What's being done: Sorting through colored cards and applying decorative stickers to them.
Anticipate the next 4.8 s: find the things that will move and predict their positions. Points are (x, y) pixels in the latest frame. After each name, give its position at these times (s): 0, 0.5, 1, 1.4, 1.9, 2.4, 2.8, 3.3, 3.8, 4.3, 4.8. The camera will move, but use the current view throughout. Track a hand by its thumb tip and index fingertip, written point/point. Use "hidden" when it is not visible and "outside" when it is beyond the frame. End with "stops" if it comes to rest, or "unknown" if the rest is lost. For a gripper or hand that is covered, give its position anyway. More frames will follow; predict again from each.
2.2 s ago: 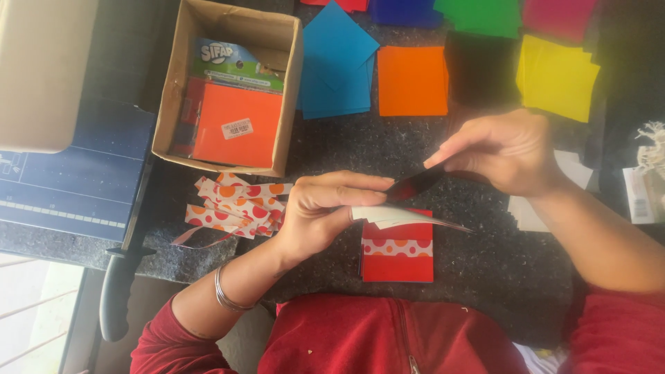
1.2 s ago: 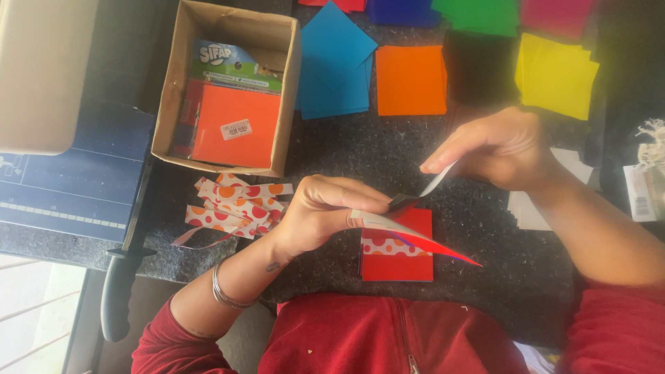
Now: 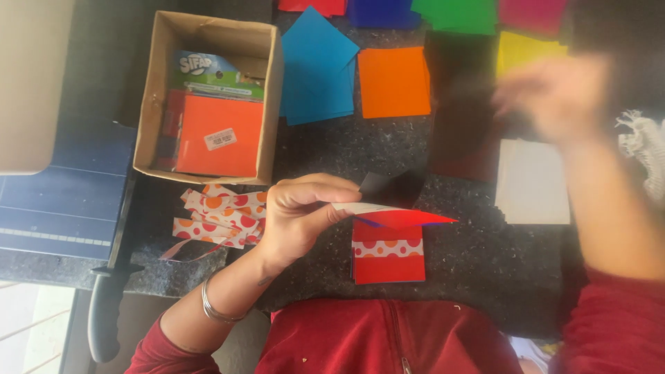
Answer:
stack of colored paper squares: (391, 211) (382, 217) (381, 211) (387, 212) (384, 210) (376, 186) (370, 168) (379, 171) (390, 180) (395, 174) (396, 170)
yellow paper square: (532, 52) (532, 52) (590, 62) (588, 48) (565, 59) (403, 189) (371, 175) (395, 182) hidden hidden hidden
left hand: (352, 208)/(355, 200) (344, 201)/(340, 174) (341, 193)/(340, 193) (345, 195)/(346, 193) (347, 190)/(345, 188) (344, 180)/(349, 179) (340, 169)/(319, 159) (370, 184)/(366, 167) (384, 182)/(390, 172) (388, 177)/(395, 173) (387, 174)/(393, 176)
right hand: (507, 89)/(500, 85) (528, 50)/(557, 28) (572, 67)/(603, 51) (580, 47)/(609, 42) (569, 40)/(575, 35) (413, 176)/(412, 177) (380, 196)/(381, 147) (392, 181)/(396, 152) (396, 183)/(398, 150) (445, 161)/(420, 127) (253, 206)/(246, 203)

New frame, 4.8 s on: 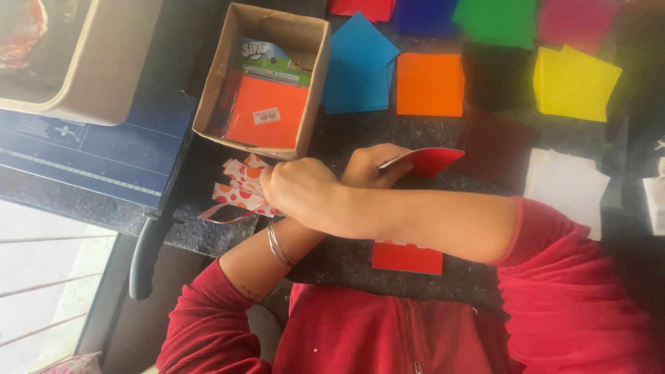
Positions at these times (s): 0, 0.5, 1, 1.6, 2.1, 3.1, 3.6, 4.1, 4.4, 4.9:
stack of colored paper squares: (424, 160) (429, 162) (415, 170) (429, 184) (420, 170) (399, 141) (409, 172) (418, 172) (421, 186) (411, 173)
polka-dot paper band: (266, 177) (297, 179) (468, 128) (418, 154) (422, 155) (410, 170) (411, 158) (414, 142) (412, 155) (435, 144)
left hand: (415, 162)/(420, 166) (402, 172)/(403, 158) (414, 167)/(417, 166) (417, 178)/(422, 164) (410, 163)/(418, 156) (389, 139)/(393, 131) (400, 160)/(402, 159) (415, 166)/(418, 164) (414, 177)/(417, 176) (405, 170)/(412, 162)
right hand: (286, 185)/(280, 180) (313, 171)/(316, 177) (465, 137)/(459, 133) (427, 168)/(421, 159) (450, 174)/(429, 153) (401, 177)/(415, 169) (411, 166)/(423, 168) (413, 161)/(430, 157) (412, 172)/(424, 166) (457, 157)/(466, 142)

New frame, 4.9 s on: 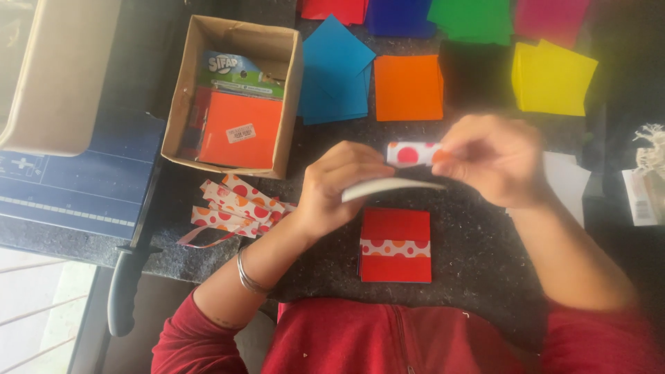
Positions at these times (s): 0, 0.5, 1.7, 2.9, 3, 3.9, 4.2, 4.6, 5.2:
stack of colored paper squares: (393, 186) (388, 163) (398, 175) (387, 172) (387, 173) (377, 175) (374, 165) (384, 182) (382, 186)
polka-dot paper band: (416, 155) (444, 130) (361, 176) (382, 167) (379, 168) (383, 170) (374, 162) (384, 161) (372, 182)
left hand: (386, 182)/(393, 174) (386, 169)/(387, 162) (382, 182)/(385, 177) (390, 174)/(387, 164) (388, 176)/(386, 163) (373, 163)/(373, 157) (356, 147)/(355, 146) (379, 165)/(375, 154) (367, 160)/(365, 158)
right hand: (438, 167)/(446, 151) (464, 145)/(461, 127) (369, 176)/(361, 167) (399, 160)/(397, 150) (398, 160)/(396, 150) (394, 164)/(393, 148) (392, 171)/(394, 143) (395, 156)/(394, 160) (388, 160)/(387, 165)

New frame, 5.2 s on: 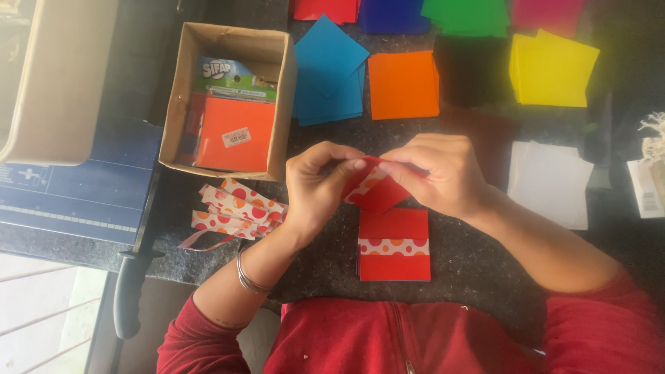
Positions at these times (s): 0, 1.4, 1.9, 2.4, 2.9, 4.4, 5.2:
stack of colored paper squares: (378, 185) (382, 163) (379, 170) (381, 172) (380, 181) (399, 242) (422, 257)
polka-dot paper band: (368, 182) (379, 161) (377, 165) (384, 170) (384, 178) (400, 242) (420, 257)
left hand: (363, 159)/(361, 157) (379, 165)/(385, 159) (376, 167)/(381, 159) (378, 175)/(380, 165) (381, 183)/(383, 179) (380, 237)/(356, 242) (138, 266)/(149, 248)
right hand: (383, 159)/(382, 164) (396, 146)/(399, 149) (400, 143)/(405, 149) (402, 146)/(405, 153) (393, 160)/(397, 166) (429, 246)/(436, 257) outside

